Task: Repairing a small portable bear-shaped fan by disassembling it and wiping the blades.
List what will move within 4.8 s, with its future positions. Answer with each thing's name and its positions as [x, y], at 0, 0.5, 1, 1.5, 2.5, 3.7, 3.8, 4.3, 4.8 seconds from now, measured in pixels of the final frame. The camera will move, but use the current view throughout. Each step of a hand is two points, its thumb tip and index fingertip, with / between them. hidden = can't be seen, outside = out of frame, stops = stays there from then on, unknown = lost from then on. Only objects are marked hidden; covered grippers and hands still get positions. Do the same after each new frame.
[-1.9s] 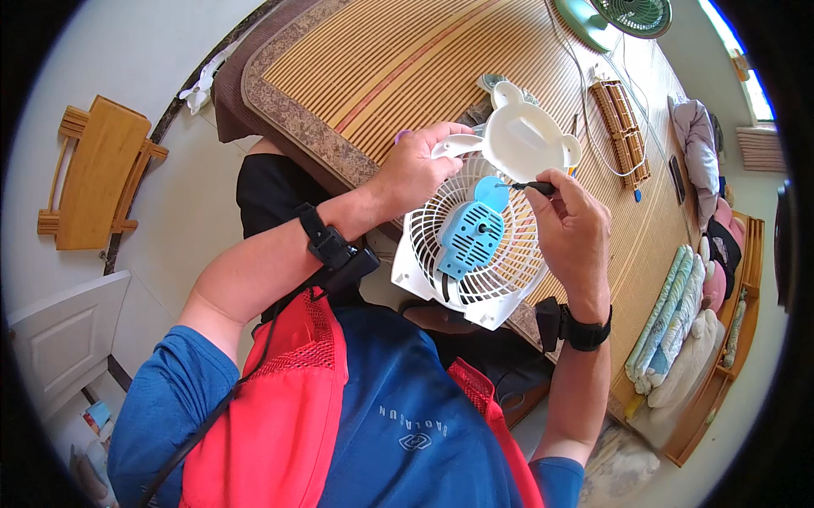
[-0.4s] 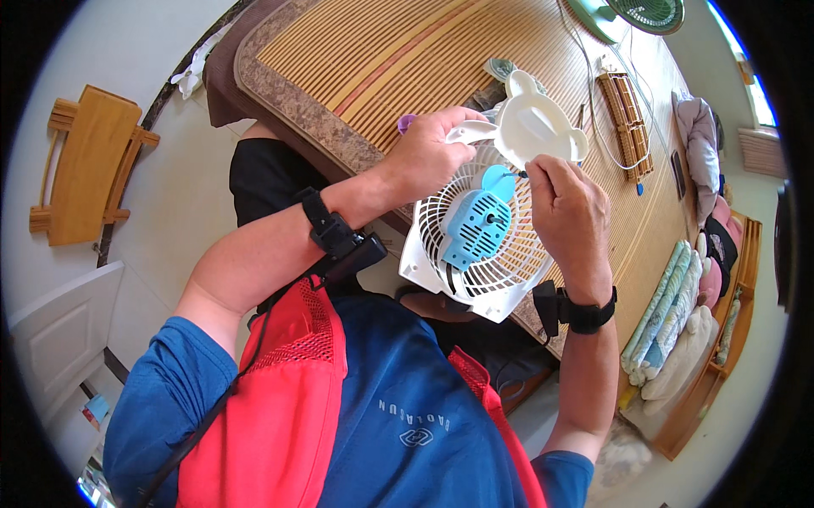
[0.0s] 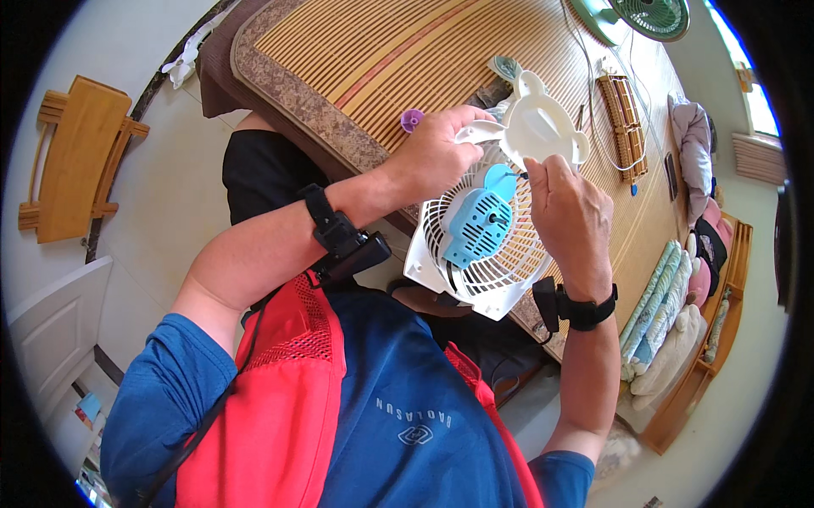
white bear-shaped fan housing with blue motor: [491, 206] [494, 210] [493, 211] [492, 211] [495, 208] [469, 207] [469, 203] [460, 194] [486, 206]
small black screwdriver: [525, 175] [541, 178] [543, 177] [535, 175] hidden hidden hidden hidden hidden
left hand: [484, 151]/[500, 128] [480, 155]/[497, 131] [473, 159]/[498, 130] [468, 159]/[495, 134] [454, 164]/[482, 133] [433, 164]/[465, 125] [433, 163]/[465, 125] [431, 157]/[461, 116] [446, 171]/[478, 133]
right hand: [534, 173]/[551, 174] [532, 179]/[550, 179] [532, 176]/[553, 177] [527, 175]/[546, 177] [518, 181]/[542, 189] [524, 191]/[529, 193] [526, 191]/[531, 195] [516, 177]/[524, 177] [526, 188]/[534, 188]

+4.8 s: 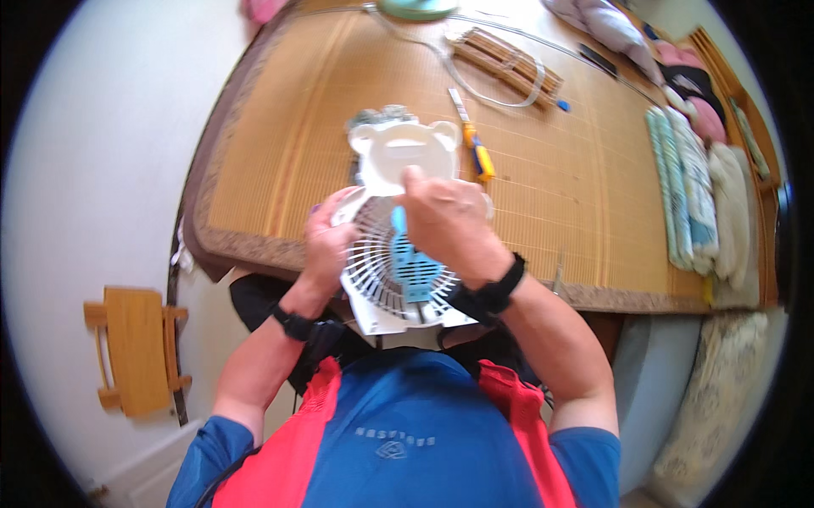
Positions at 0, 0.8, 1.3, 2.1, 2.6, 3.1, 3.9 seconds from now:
white bear-shaped fan housing with blue motor: [401, 235] [401, 218] [406, 219] [411, 221] [413, 221] [403, 226] [402, 222]
small black screwdriver: hidden [562, 197] [527, 176] [563, 225] [535, 265] [509, 269] hidden
left hand: [354, 232]/[360, 189] [340, 218]/[343, 175] [348, 218]/[351, 175] [355, 216]/[359, 175] [352, 211]/[353, 173] [338, 251]/[344, 225] [374, 333]/[380, 322]
right hand: [412, 200]/[418, 195] [542, 188]/[542, 188] [513, 173]/[516, 171] [541, 218]/[539, 217] [506, 262]/[510, 256] [482, 272]/[484, 260] [385, 329]/[391, 321]

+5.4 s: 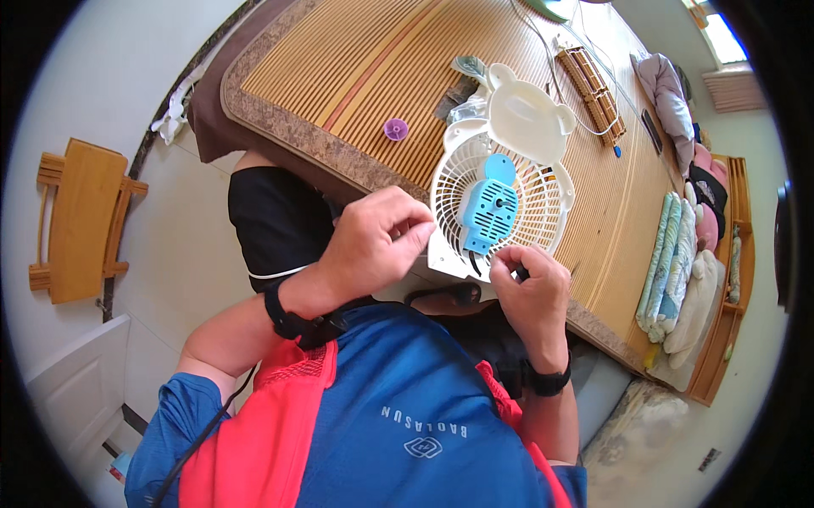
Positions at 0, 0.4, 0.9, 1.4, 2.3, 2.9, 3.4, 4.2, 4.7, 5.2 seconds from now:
small black screwdriver: [521, 272] [496, 258] [496, 262] [514, 265] hidden hidden [532, 240] [533, 264] [523, 262] [522, 259]
left hand: [432, 234]/[428, 226] [444, 246]/[443, 245] [449, 254]/[444, 257] [445, 252]/[443, 255] [439, 248]/[435, 252] [443, 250]/[440, 255] [440, 245]/[436, 251] [447, 254]/[444, 260] [457, 268]/[451, 272] [464, 279]/[457, 282]
right hand: [498, 260]/[501, 260] [485, 250]/[488, 254] [485, 253]/[489, 258] [506, 254]/[504, 245] [491, 261]/[491, 255] [490, 256]/[497, 262] [512, 239]/[510, 236] [511, 258]/[508, 251] [502, 255]/[518, 251] [501, 255]/[518, 245]

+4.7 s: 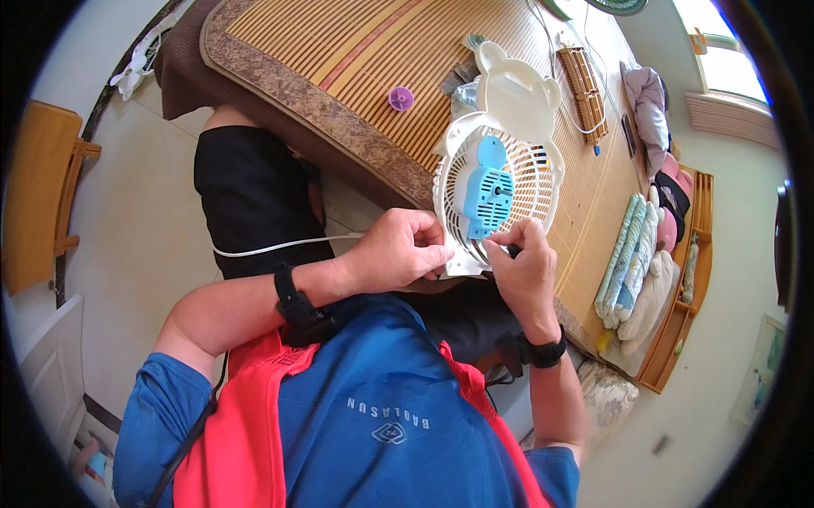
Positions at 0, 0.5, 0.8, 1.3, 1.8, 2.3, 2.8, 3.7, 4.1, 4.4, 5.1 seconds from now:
white bear-shaped fan housing with blue motor: [497, 168] [498, 169] [497, 169] [497, 169] [496, 169] [496, 169] [496, 173] [503, 185] stops
small black screwdriver: [513, 250] [509, 247] [511, 246] [511, 246] [513, 245] [513, 243] [562, 276] [508, 245] [498, 232] [498, 233] [480, 228]
right hand: [491, 241]/[509, 239] [488, 241]/[507, 233] [489, 242]/[509, 229] [488, 241]/[509, 227] [488, 240]/[508, 228] [490, 239]/[507, 227] [590, 251]/[580, 236] [512, 255]/[527, 237] [501, 242]/[513, 228] [501, 241]/[512, 228] [486, 237]/[497, 232]

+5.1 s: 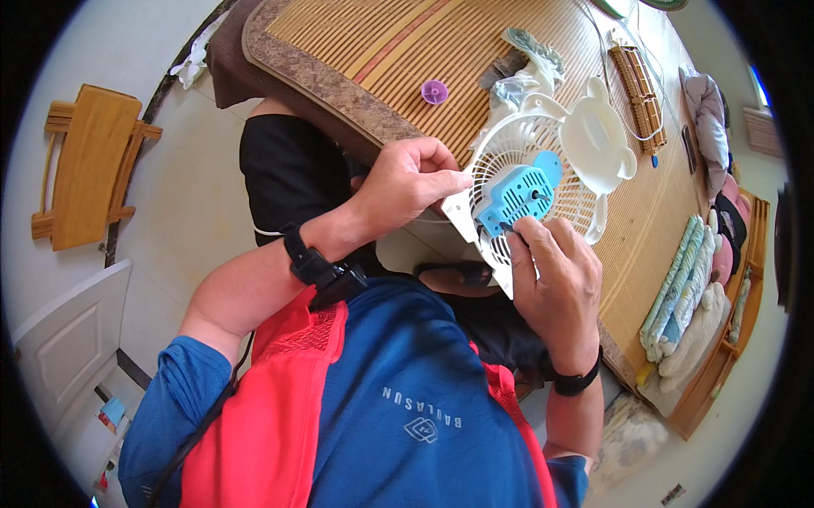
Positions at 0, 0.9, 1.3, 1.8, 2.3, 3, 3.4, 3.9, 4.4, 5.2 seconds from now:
small black screwdriver: [509, 229] [524, 236] [529, 242] hidden hidden [533, 252] [532, 256] [535, 255] [530, 252] hidden
left hand: [471, 180]/[464, 178] [471, 204]/[464, 203] [474, 211]/[470, 200] [468, 230]/[464, 180] [470, 237]/[467, 183] [476, 241]/[468, 184] [479, 241]/[470, 184] [484, 244]/[474, 186] [479, 247]/[474, 188] [466, 243]/[470, 183]
right hand: [516, 240]/[527, 234] [517, 240]/[537, 245] [521, 245]/[541, 250] [519, 250]/[537, 255] [520, 254]/[544, 261] [524, 252]/[547, 262] [524, 253]/[546, 266] [528, 258]/[548, 264] [523, 255]/[544, 262] [515, 252]/[534, 261]

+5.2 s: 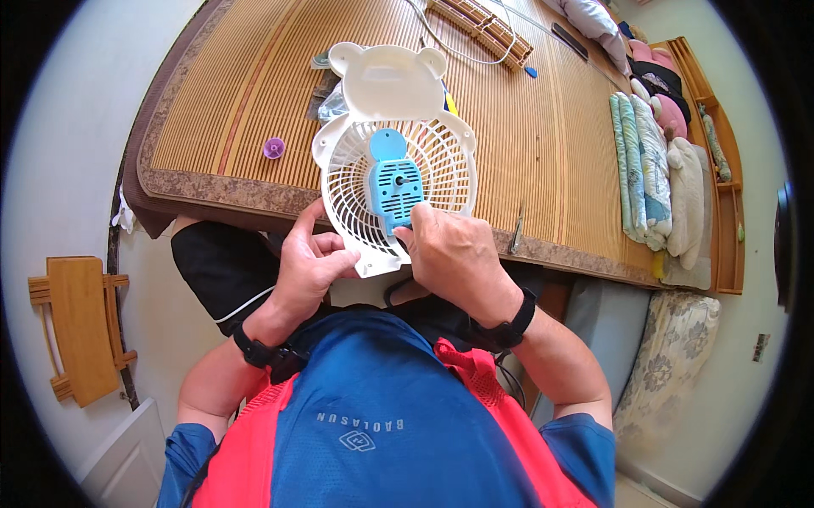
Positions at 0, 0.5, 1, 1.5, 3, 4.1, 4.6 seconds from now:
white bear-shaped fan housing with blue motor: [396, 160] [391, 160] [408, 159] [411, 160] [412, 159] [418, 164] [418, 164]
small black screwdriver: hidden hidden hidden hidden [540, 169] [525, 157] hidden
left hand: [353, 250]/[339, 200] [351, 251]/[337, 200] [361, 252]/[342, 200] [365, 253]/[345, 200] [353, 235]/[340, 191] [185, 252]/[190, 247] [163, 275]/[168, 274]
right hand: [401, 234]/[422, 232] [404, 235]/[420, 232] [408, 234]/[433, 239] [410, 235]/[430, 235] [543, 172]/[542, 179] [529, 165]/[537, 167] [222, 177]/[218, 156]

